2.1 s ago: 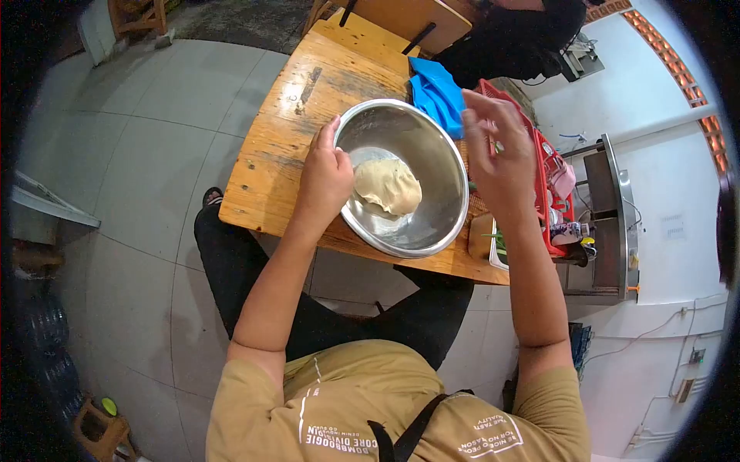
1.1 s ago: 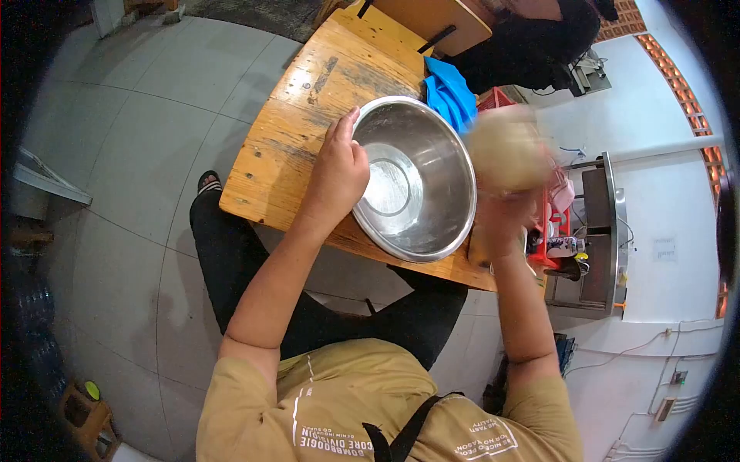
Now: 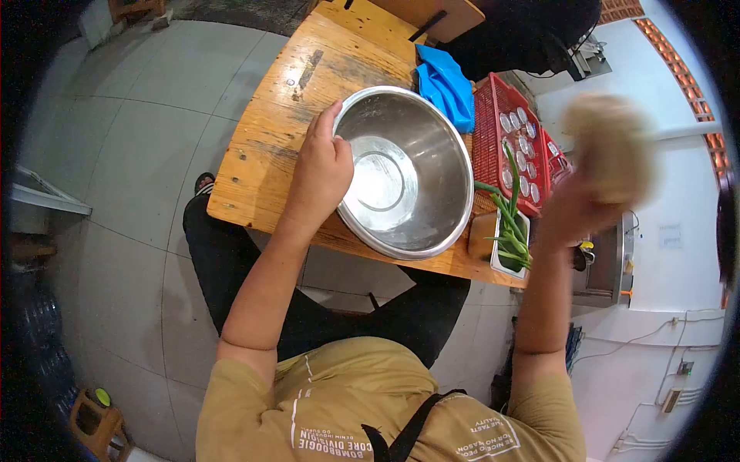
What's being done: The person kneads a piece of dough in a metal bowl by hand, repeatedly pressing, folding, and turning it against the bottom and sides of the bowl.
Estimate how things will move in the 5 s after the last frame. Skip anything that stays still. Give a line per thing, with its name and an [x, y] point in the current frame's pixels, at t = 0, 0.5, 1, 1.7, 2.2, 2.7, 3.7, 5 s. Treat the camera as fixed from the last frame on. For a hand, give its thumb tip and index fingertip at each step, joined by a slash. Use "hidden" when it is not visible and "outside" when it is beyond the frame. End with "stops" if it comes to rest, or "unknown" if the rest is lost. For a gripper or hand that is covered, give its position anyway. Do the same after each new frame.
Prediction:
pale dough ball: [609, 148] [371, 193] [373, 208] [654, 131] [379, 176] [469, 129] [370, 183] [366, 177]
right hand: [537, 144]/[586, 132] [367, 184]/[404, 151] [364, 190]/[379, 170] [645, 126]/[665, 142] [383, 166]/[413, 135] [489, 114]/[479, 100] [377, 200]/[378, 156] [346, 174]/[364, 162]

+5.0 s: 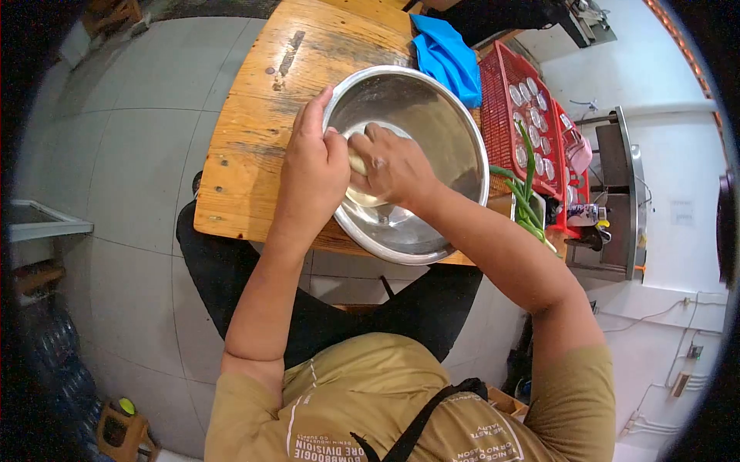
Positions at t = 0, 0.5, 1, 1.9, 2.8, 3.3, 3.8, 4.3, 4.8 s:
pale dough ball: [361, 173] [382, 167] [360, 202] [384, 166] [377, 154] [394, 186] [383, 200] [391, 185] [400, 195]
stainless steel mixing bowl: [404, 165] [406, 170] [404, 163] [411, 160] [413, 152] [425, 179] [422, 177] [423, 171] [432, 185]
left hand: [329, 124]/[329, 88] [333, 122]/[332, 88] [338, 126]/[338, 91] [340, 117]/[339, 85] [346, 112]/[347, 83] [362, 125]/[364, 94] [367, 129]/[371, 99] [368, 129]/[371, 97] [372, 134]/[374, 104]
right hand: [339, 169]/[358, 152] [398, 125]/[393, 145] [353, 215]/[347, 166] [363, 125]/[355, 122] [381, 146]/[391, 124] [415, 218]/[409, 174] [362, 214]/[367, 187] [367, 127]/[374, 123] [421, 203]/[413, 186]

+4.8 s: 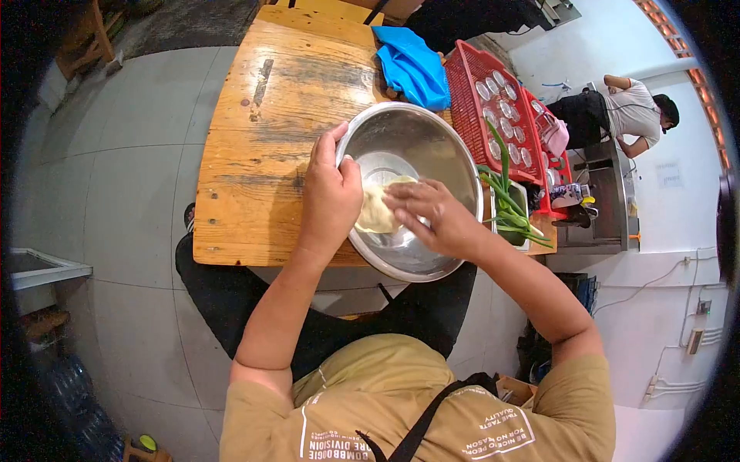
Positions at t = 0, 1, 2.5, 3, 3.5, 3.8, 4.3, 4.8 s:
pale dough ball: [380, 206] [374, 209] [381, 207] [391, 199] [375, 196] [369, 191] [467, 141] [391, 175]
stainless steel mixing bowl: [408, 192] [413, 181] [404, 177] [412, 182] [396, 173] stops
left hand: [346, 153]/[344, 125] [349, 155]/[351, 124] [350, 155]/[348, 125] [340, 153]/[337, 123] [325, 148]/[317, 117] stops
right hand: [400, 210]/[391, 195] [345, 162]/[350, 169] [346, 168]/[359, 168] [399, 164]/[392, 160] [391, 186]/[412, 160] [365, 190]/[396, 159] [479, 144]/[493, 106] [407, 137]/[420, 116]

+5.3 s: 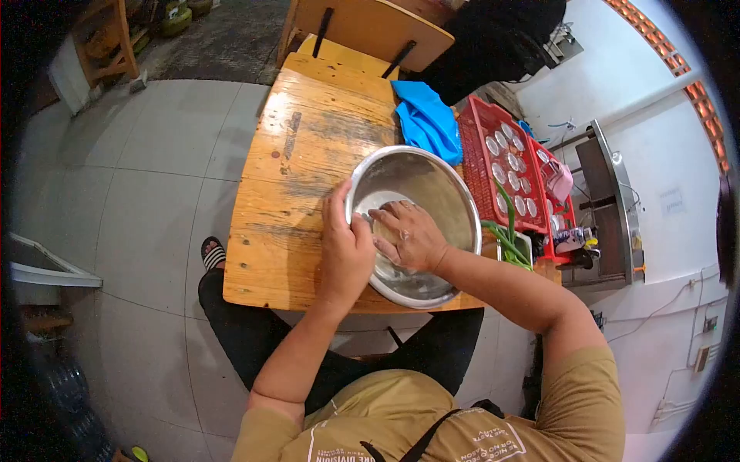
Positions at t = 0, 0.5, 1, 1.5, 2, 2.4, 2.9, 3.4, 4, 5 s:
pale dough ball: [386, 234] [383, 225] [397, 251] [396, 246] [381, 243] [419, 205] [391, 226] [413, 203] [386, 239] [403, 259]
stainless steel mixing bowl: [412, 226] [408, 217] [423, 245] [419, 238] [423, 236] [415, 231] [409, 230] [406, 235] stops
left hand: [356, 210]/[349, 178] [356, 209]/[348, 172] [357, 221]/[349, 188] [359, 220]/[348, 188] [361, 219]/[352, 187] [353, 237]/[338, 204] [351, 201]/[334, 176] [340, 213]/[325, 187] [337, 221]/[324, 196] [339, 224]/[325, 197]
right hand: [373, 236]/[373, 210] [362, 183]/[368, 187] [370, 216]/[381, 207] [397, 238]/[399, 191] [366, 228]/[376, 208] [415, 229]/[421, 187] [364, 240]/[379, 200] [415, 178]/[414, 170] [373, 244]/[398, 190] [415, 249]/[409, 217]

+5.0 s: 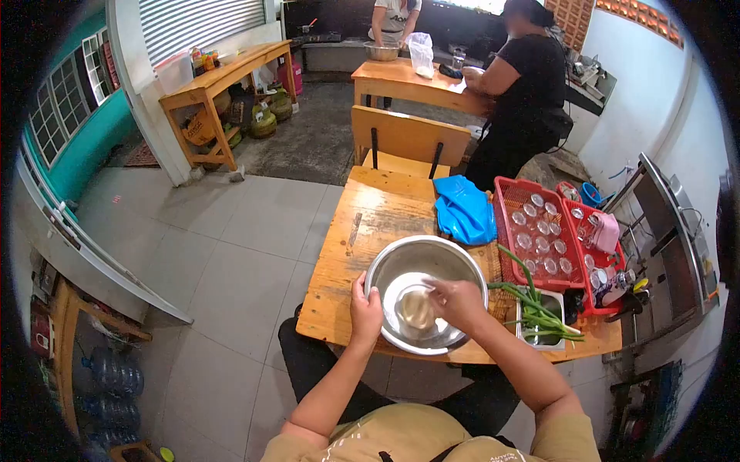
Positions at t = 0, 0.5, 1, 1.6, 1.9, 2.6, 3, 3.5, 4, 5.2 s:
pale dough ball: [417, 308] [403, 315] [418, 305] [419, 306] [410, 317] [421, 278] [409, 298] [416, 298] stops
left hand: [374, 283]/[367, 267] [374, 283]/[367, 268] [377, 283]/[368, 265] [378, 283]/[370, 272] [385, 265]/[377, 252] [379, 267]/[376, 254] [380, 267]/[378, 253] [382, 268]/[379, 256] [382, 266]/[380, 253] [374, 265]/[370, 251]
right hand: [425, 301]/[422, 279] [393, 329]/[398, 297] [407, 287]/[420, 283] [408, 292]/[420, 259] [392, 317]/[407, 283] [412, 291]/[421, 264] [396, 299]/[412, 262] [403, 289]/[417, 276] [417, 297]/[418, 279] [412, 290]/[416, 270]

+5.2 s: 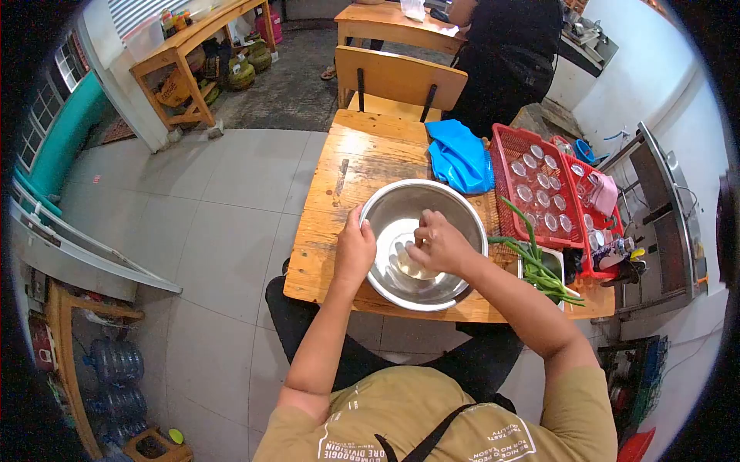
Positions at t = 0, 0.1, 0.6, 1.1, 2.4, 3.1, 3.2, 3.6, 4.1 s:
pale dough ball: [417, 256] [417, 258] [414, 256] [409, 260] [400, 271] [411, 257] [415, 262] [405, 263] [397, 261]
right hand: [408, 245]/[412, 222] [399, 243]/[408, 211] [392, 232]/[412, 230] [421, 227]/[427, 213] [399, 290]/[389, 243] [414, 256]/[421, 230] [415, 263]/[415, 235] [391, 274]/[396, 237] [396, 278]/[399, 236]

